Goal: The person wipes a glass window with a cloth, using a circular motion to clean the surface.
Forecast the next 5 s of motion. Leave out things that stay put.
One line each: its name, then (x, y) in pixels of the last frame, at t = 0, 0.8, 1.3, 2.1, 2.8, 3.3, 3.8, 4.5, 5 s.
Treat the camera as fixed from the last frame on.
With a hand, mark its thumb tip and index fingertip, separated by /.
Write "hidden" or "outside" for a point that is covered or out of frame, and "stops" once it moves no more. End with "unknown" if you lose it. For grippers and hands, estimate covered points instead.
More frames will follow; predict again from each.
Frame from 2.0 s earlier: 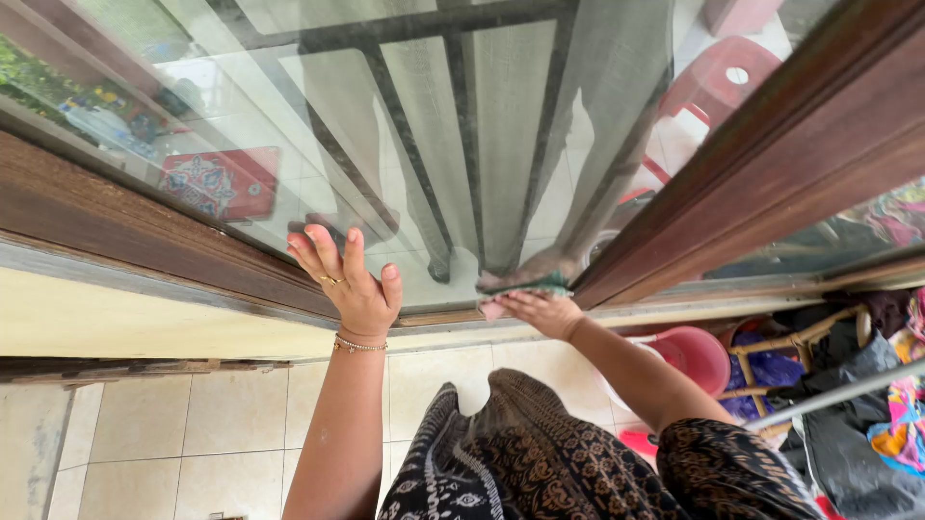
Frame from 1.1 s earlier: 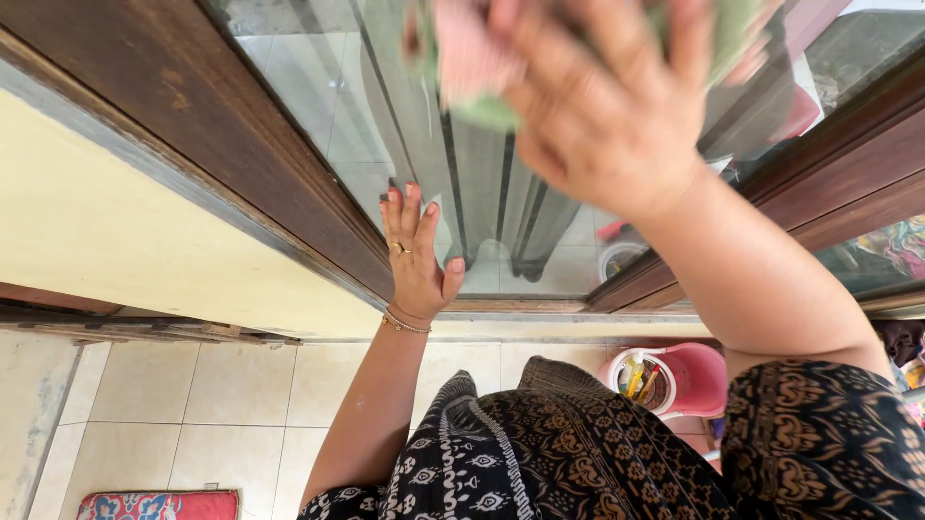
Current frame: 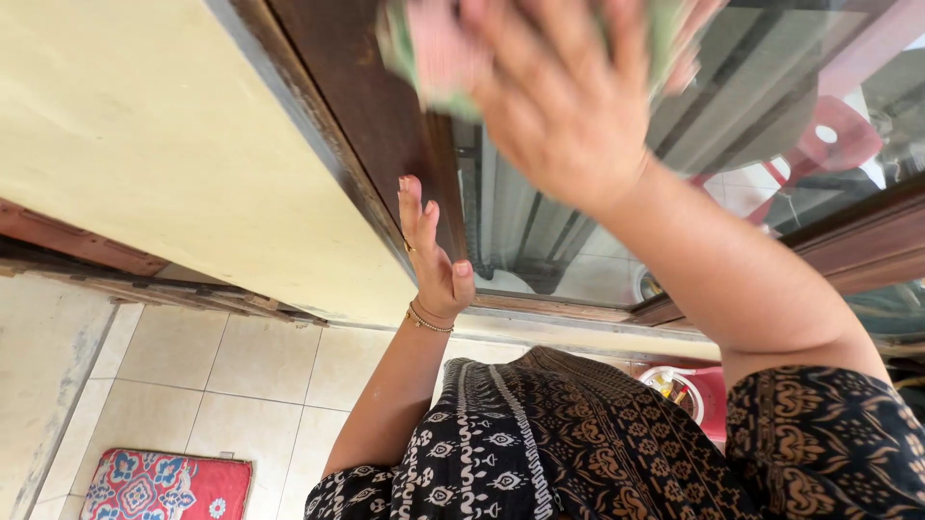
green and pink cleaning cloth: (513, 46) (488, 265) (535, 271) (576, 258) (839, 80) (640, 279) (762, 112) (591, 297) (654, 205)
left hand: (462, 258)/(432, 200) (446, 271)/(424, 221) (464, 266)/(448, 217) (518, 233)/(506, 171) (501, 222)/(506, 162) (501, 212)/(509, 153) (500, 207)/(500, 149) (483, 206)/(476, 142) (486, 217)/(480, 152)
right hand: (515, 123)/(490, 91) (469, 291)/(442, 277) (520, 293)/(487, 280) (549, 276)/(544, 256) (786, 86)/(882, 7) (606, 288)/(616, 272) (777, 89)/(802, 17) (585, 320)/(560, 304) (618, 236)/(609, 204)

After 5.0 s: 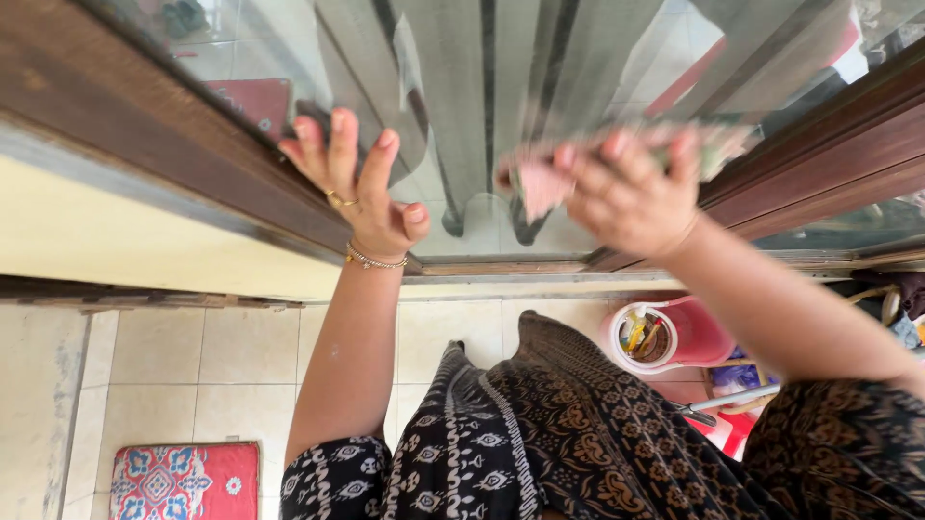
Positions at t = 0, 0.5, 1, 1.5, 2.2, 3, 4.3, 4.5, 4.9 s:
green and pink cleaning cloth: (607, 159) (488, 208) (418, 237) (476, 241) (541, 22) (606, 60) (647, 28) (609, 152) (541, 258)
left hand: (410, 204)/(388, 129) (320, 292)/(254, 229) (363, 283)/(325, 234) (378, 269)/(353, 223) (419, 241)/(385, 170) (444, 225)/(411, 160) (430, 191)/(398, 130) (424, 191)/(390, 131) (416, 189)/(376, 132)
right hand: (573, 197)/(557, 164) (300, 121)/(222, 54) (421, 253)/(385, 244) (476, 259)/(447, 252) (520, 120)/(475, 81) (586, 126)/(562, 66) (610, 89)/(635, 18) (546, 188)/(555, 156) (536, 275)/(518, 261)

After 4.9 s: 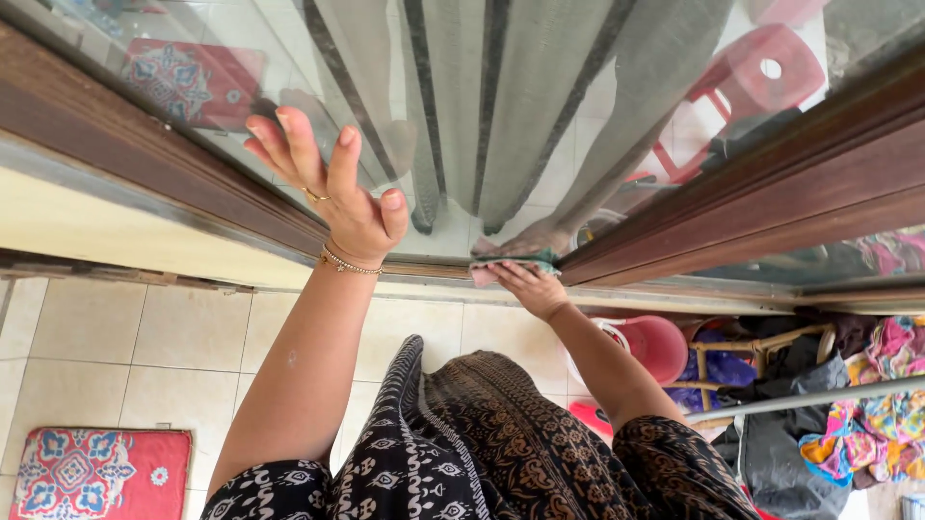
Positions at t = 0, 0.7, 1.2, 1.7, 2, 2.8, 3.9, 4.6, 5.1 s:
green and pink cleaning cloth: (513, 266) (503, 61) (417, 232) (355, 110) (312, 73) (442, 254) (510, 243) (679, 109) (577, 242)
left hand: (388, 191)/(348, 127) (365, 238)/(334, 156) (282, 280)/(231, 210) (281, 285)/(228, 219) (266, 291)/(215, 224) (298, 296)/(272, 236) (422, 273)/(409, 199) (477, 231)/(472, 162) (455, 216)/(449, 155)
right hand: (507, 282)/(490, 267) (488, 131)/(467, 83) (421, 246)/(388, 227) (355, 171)/(324, 141) (279, 65)/(234, 5) (436, 272)/(411, 258) (492, 260)/(476, 248) (607, 153)/(606, 115) (546, 253)/(552, 240)

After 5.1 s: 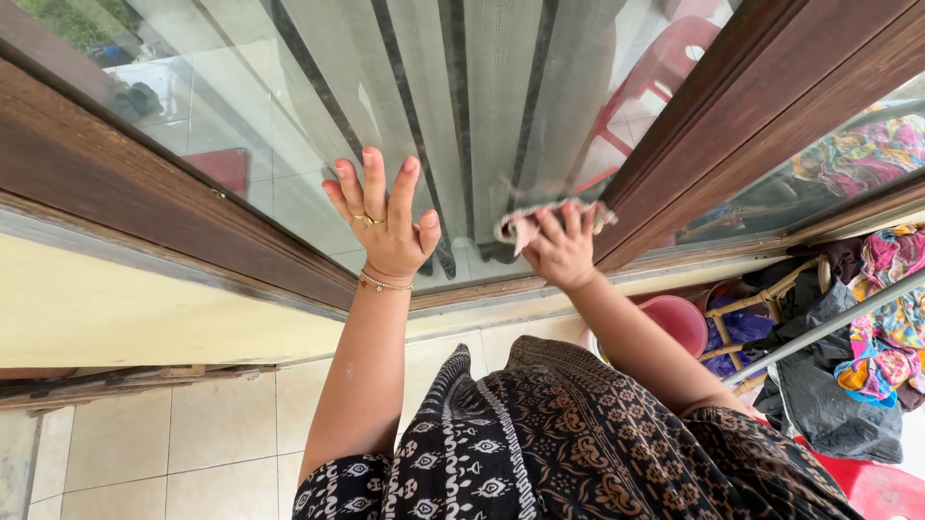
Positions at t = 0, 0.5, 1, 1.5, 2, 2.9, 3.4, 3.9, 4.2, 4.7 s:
green and pink cleaning cloth: (549, 222) (537, 237) (528, 248) (535, 121) (497, 255) (459, 256) (437, 256) (326, 101) (293, 119) (427, 284)
left hand: (426, 209)/(408, 156) (412, 202)/(392, 152) (405, 202)/(385, 152) (397, 200)/(373, 148) (401, 225)/(374, 157) (382, 285)/(328, 214) (337, 311)/(285, 247) (320, 304)/(261, 242) (317, 315)/(261, 253) (341, 313)/(307, 252)

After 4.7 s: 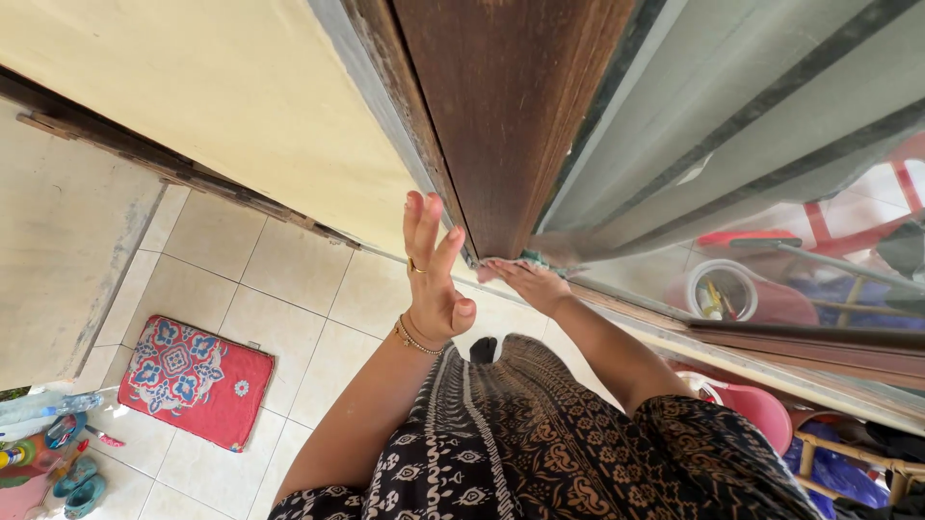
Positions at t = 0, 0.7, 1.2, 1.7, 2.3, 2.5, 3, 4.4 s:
green and pink cleaning cloth: (520, 264) (607, 240) (681, 223) (704, 275) (779, 283) (695, 306) outside outside
left hand: (465, 300)/(459, 225) (530, 330)/(536, 249) (583, 335)/(600, 259) (641, 310)/(676, 248) (640, 290)/(676, 233) (641, 290)/(678, 234) (653, 290)/(690, 234) (678, 321)/(726, 282)
right hand: (514, 282)/(489, 264) (599, 255)/(574, 234) (634, 241)/(630, 222) (665, 282)/(674, 265) (707, 276)/(736, 254) (653, 305)/(671, 290) outside outside

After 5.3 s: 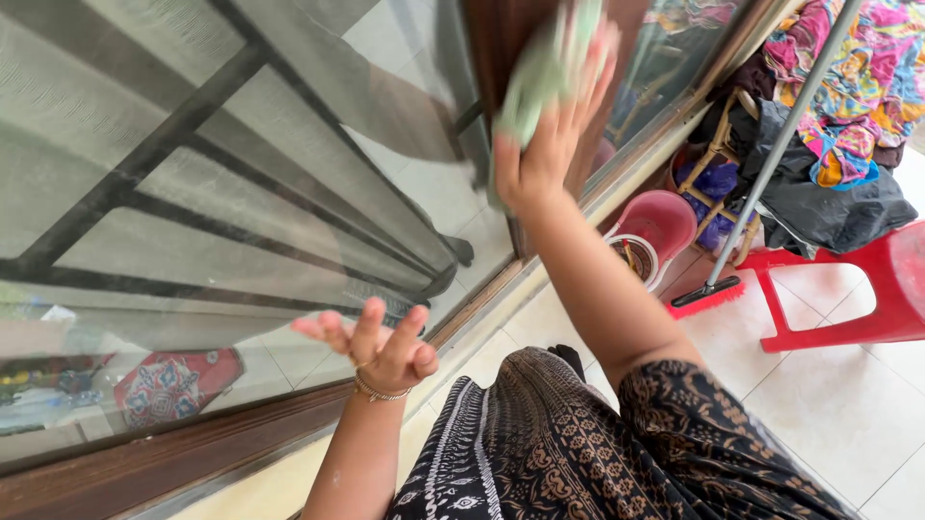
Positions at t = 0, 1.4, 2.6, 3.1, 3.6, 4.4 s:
green and pink cleaning cloth: (546, 79) (461, 63) hidden (367, 385) (404, 359) (437, 336)
left hand: (423, 352)/(424, 304) (454, 326)/(450, 286) (329, 512)/(269, 503) outside/(266, 510) outside (287, 514)/(234, 487)
right hand: (507, 129)/(549, 67) (422, 150)/(444, 95) (152, 366)/(5, 388) (388, 403)/(339, 417) (53, 492)/outside (433, 374)/(411, 376)

